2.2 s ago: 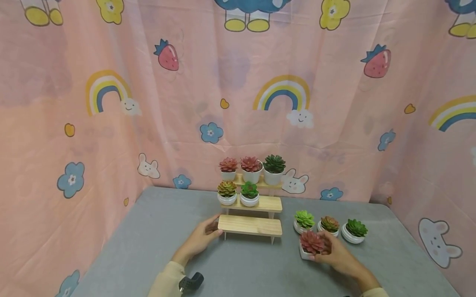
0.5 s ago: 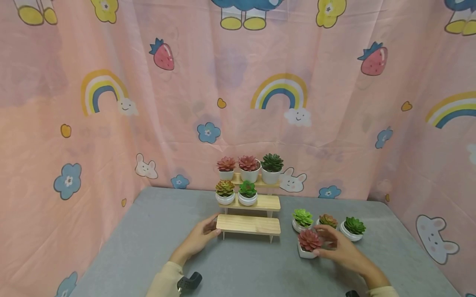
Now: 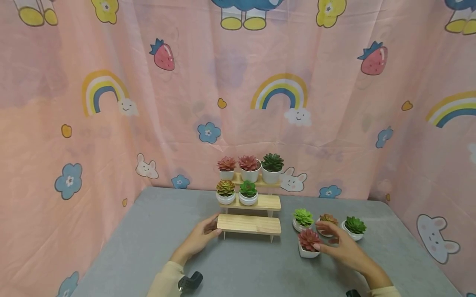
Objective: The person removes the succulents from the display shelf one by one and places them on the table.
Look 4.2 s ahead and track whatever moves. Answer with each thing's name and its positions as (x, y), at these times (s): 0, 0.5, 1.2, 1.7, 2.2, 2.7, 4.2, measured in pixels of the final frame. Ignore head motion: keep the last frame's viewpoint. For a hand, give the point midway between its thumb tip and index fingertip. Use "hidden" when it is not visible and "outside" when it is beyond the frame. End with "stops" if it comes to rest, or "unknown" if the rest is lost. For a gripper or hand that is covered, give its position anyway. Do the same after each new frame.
right hand: (319, 230) (316, 225) (295, 212) (277, 204) (264, 195) (257, 193) (255, 194)

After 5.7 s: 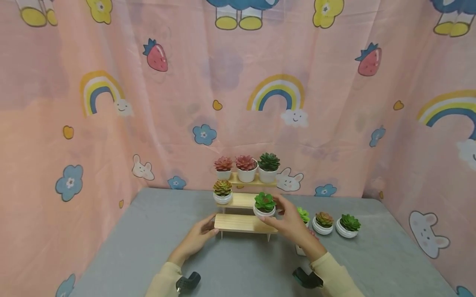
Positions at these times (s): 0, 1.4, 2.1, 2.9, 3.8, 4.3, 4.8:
green succulent in round ribbed pot: (264, 205) (298, 218) (320, 224) (338, 230) (334, 243) stops
right hand: (269, 204) (303, 216) (325, 222) (342, 229) (340, 240) stops

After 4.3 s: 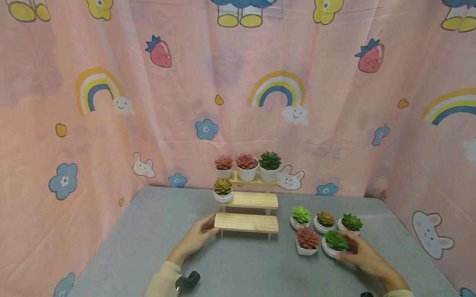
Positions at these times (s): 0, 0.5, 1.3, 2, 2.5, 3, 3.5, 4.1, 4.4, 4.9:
right hand: (341, 241) (340, 240) (342, 240) (345, 226) (338, 224) (326, 219) (297, 207) (269, 203) (257, 200) (247, 194)

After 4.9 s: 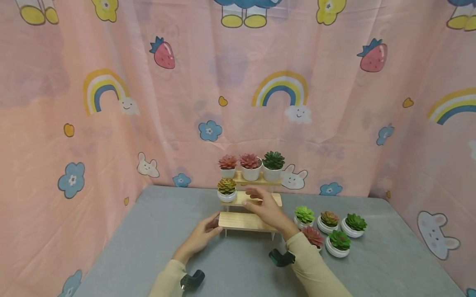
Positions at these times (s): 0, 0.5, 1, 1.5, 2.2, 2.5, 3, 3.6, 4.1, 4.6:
yellow-orange succulent in round white pot: (227, 190) (227, 190) (227, 189) (227, 189) (227, 190) (230, 191) (242, 196) (261, 203) (276, 209) (296, 216)
right hand: (250, 194) (244, 189) (239, 188) (238, 189) (236, 190) (238, 191) (250, 195) (269, 203) (286, 208) (305, 215)

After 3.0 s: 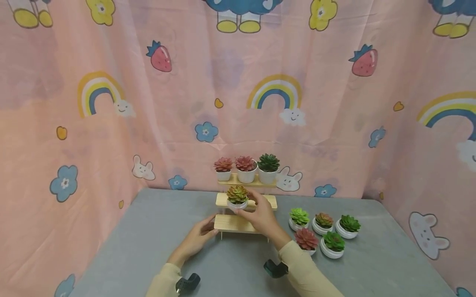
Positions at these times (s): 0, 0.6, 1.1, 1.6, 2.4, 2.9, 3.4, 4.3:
yellow-orange succulent in round white pot: (237, 198) (257, 205) (272, 210) (291, 218) (318, 226) (341, 232) (362, 240) (361, 245)
right hand: (245, 198) (264, 205) (281, 210) (300, 217) (326, 226) (348, 232) (367, 240) (367, 246)

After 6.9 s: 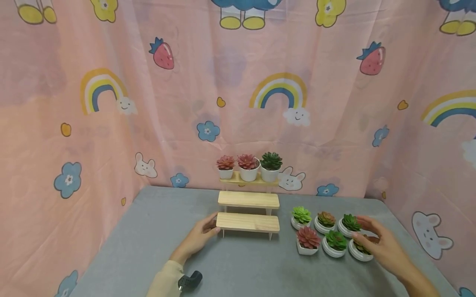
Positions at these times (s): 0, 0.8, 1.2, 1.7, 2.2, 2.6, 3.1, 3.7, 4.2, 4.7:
right hand: (357, 222) (323, 207) (311, 199) (296, 187) (288, 175) (284, 170) (280, 167) (277, 167) (279, 168) (280, 170)

